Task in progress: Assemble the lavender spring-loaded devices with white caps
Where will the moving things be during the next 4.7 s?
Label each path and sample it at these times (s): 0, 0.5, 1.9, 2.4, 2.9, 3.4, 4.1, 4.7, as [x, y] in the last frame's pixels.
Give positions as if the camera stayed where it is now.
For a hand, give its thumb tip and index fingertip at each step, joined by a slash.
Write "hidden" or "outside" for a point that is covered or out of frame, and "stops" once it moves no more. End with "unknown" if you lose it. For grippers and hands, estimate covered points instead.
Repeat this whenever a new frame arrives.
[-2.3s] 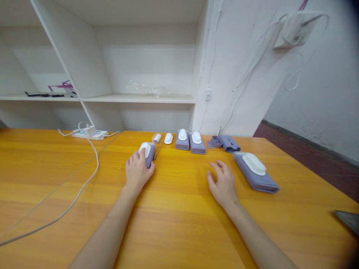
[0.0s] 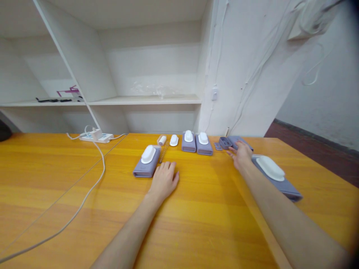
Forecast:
lavender slotted housing: [241, 143] hidden [196, 157] [195, 165] stops
left hand: [177, 172]/[176, 167] [177, 172]/[177, 168] [177, 172]/[176, 162] [177, 172]/[177, 160] [177, 171]/[175, 165] [176, 170]/[176, 162] [173, 145]/[172, 141] [165, 144]/[162, 140]

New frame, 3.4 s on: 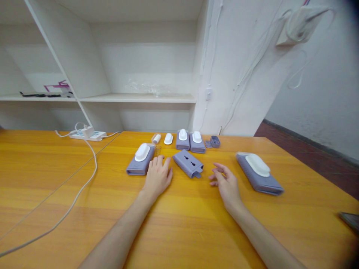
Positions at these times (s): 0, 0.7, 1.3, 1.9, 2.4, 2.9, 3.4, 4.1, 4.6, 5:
small white roller insert: [157, 138] [158, 136] [159, 135] [162, 134] [164, 155] [162, 158] [162, 158] [162, 158] [162, 158] [162, 155]
clear plastic cover: [155, 140] hidden hidden [161, 134] [163, 156] [162, 163] [162, 163] [162, 163] [162, 163] [162, 154]
white oval brush cap: [168, 138] [168, 138] [168, 138] [168, 138] [168, 138] [168, 138] [172, 140] [170, 138] [206, 154] [218, 164]
lavender oval end cup: [215, 141] [215, 141] [215, 141] [216, 149] [223, 154] [234, 158] stops
small flat lavender clip: [208, 143] [208, 143] [208, 143] [208, 143] [208, 143] [208, 143] [209, 145] [215, 151] stops
left hand: [170, 168]/[170, 159] [167, 144]/[166, 140] [159, 142]/[157, 139] [159, 140]/[159, 139] [165, 161]/[162, 160] [170, 144]/[168, 139] [175, 147]/[172, 145] [173, 143]/[168, 137] [210, 168]/[210, 154] [173, 165]/[172, 160]
right hand: [215, 169]/[214, 164] [221, 153]/[220, 148] [215, 152]/[217, 146] [217, 157]/[219, 157] [222, 156]/[223, 158] [212, 152]/[209, 146] [208, 155]/[207, 148] [211, 159]/[211, 151] [206, 148]/[202, 146] [217, 163]/[217, 159]

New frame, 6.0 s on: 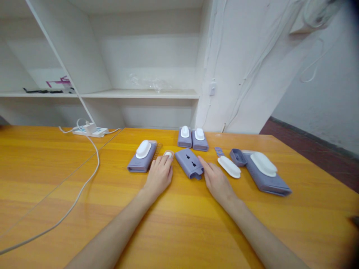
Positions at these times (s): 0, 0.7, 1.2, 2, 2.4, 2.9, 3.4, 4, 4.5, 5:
small white roller insert: [168, 155] [168, 163] [167, 163] hidden hidden [186, 181] [197, 167] [202, 171] [214, 164] [213, 163]
clear plastic cover: [168, 154] hidden hidden hidden hidden [160, 165] stops
left hand: [170, 167]/[174, 159] [172, 165]/[170, 161] [170, 163]/[167, 161] [170, 159]/[167, 156] [168, 163]/[168, 156] [183, 171]/[181, 164] [190, 176]/[192, 164] [185, 182]/[195, 169] [188, 178]/[189, 166] [186, 180]/[190, 164]
right hand: [207, 171]/[199, 161] [203, 174]/[195, 166] [204, 174]/[195, 164] [204, 171]/[198, 163] [191, 187]/[186, 175] [188, 191]/[186, 168] [200, 177]/[199, 165] [201, 177]/[203, 161] [209, 165]/[216, 155] [211, 164]/[217, 153]

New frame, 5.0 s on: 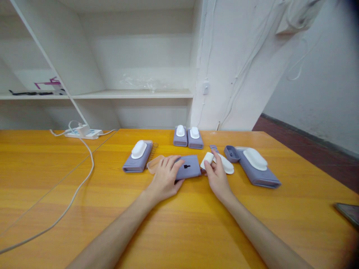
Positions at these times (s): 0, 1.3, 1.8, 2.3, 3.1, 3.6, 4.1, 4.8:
small white roller insert: [207, 160] [203, 163] [201, 166] [202, 166] [200, 165] stops
left hand: [182, 178]/[185, 162] [184, 179]/[185, 160] [184, 177]/[185, 160] [184, 178]/[185, 161] [183, 177]/[184, 160] [182, 177]/[184, 160] [184, 176]/[180, 156] [184, 175]/[181, 156]
right hand: [206, 161]/[211, 150] [200, 166]/[199, 156] [190, 177]/[199, 154] [191, 179]/[198, 156] stops

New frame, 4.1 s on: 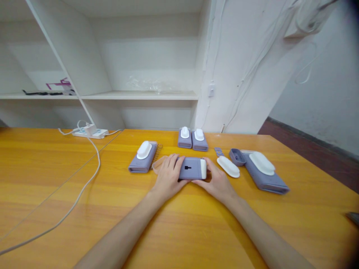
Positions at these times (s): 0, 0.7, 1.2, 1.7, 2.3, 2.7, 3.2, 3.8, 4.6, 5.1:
lavender slotted housing: [188, 168] [188, 168] [187, 166] [188, 167] [190, 170] [189, 171] [189, 171] [194, 171] [190, 170] [177, 164]
small white roller insert: [204, 169] [203, 168] [202, 166] [202, 167] [203, 166] [203, 168] [203, 168] hidden hidden [190, 162]
clear plastic cover: [158, 164] [158, 164] [158, 164] [158, 164] [158, 164] [160, 158] [163, 158] [186, 161] [202, 167] [203, 165]
left hand: [189, 178]/[185, 157] [188, 177]/[186, 157] [188, 177]/[185, 156] [189, 177]/[186, 156] [194, 183]/[186, 161] [179, 166]/[178, 161] [178, 166]/[177, 161] [186, 178]/[193, 173] [192, 179]/[192, 169] [188, 178]/[179, 161]
right hand: [194, 180]/[201, 158] [194, 179]/[201, 157] [194, 178]/[201, 155] [222, 163]/[215, 166] [212, 163]/[212, 158] [212, 163]/[212, 158] [212, 164]/[211, 159] [191, 184]/[198, 159] [198, 173]/[202, 156] [201, 170]/[203, 156]

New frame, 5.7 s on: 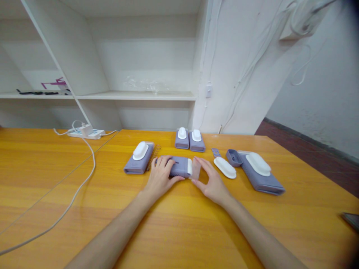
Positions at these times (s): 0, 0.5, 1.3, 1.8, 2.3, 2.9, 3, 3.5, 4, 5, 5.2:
lavender slotted housing: [176, 166] [177, 167] [177, 166] [176, 167] [176, 168] [178, 167] [178, 166] [184, 161] [183, 161] [192, 171] [190, 170]
small white roller insert: [190, 166] [191, 168] [191, 167] [190, 169] [190, 170] [193, 166] [193, 165] [179, 149] [179, 148] [180, 157] [175, 158]
clear plastic cover: [195, 169] [194, 168] [193, 168] [192, 169] [190, 171] [193, 167] [193, 166] [179, 148] [179, 148] [179, 157] [174, 157]
white oval brush cap: [225, 167] [225, 167] [225, 167] [225, 167] [225, 167] [225, 167] [225, 167] [225, 167] [220, 163] [210, 165] [207, 162]
left hand: [183, 178]/[177, 164] [183, 180]/[178, 165] [183, 178]/[177, 163] [183, 180]/[176, 165] [183, 182]/[176, 167] [182, 177]/[177, 160] [181, 176]/[176, 159] [186, 183]/[183, 166] [175, 176]/[182, 164] [196, 190]/[197, 178] [197, 190]/[191, 171]
right hand: [195, 178]/[195, 158] [194, 178]/[195, 158] [189, 181]/[196, 167] [191, 181]/[195, 175] [191, 185]/[193, 177] [195, 175]/[197, 172] [196, 175]/[198, 175] [196, 174]/[193, 162] [214, 166]/[218, 157] [212, 168]/[211, 157] [209, 166]/[207, 156]

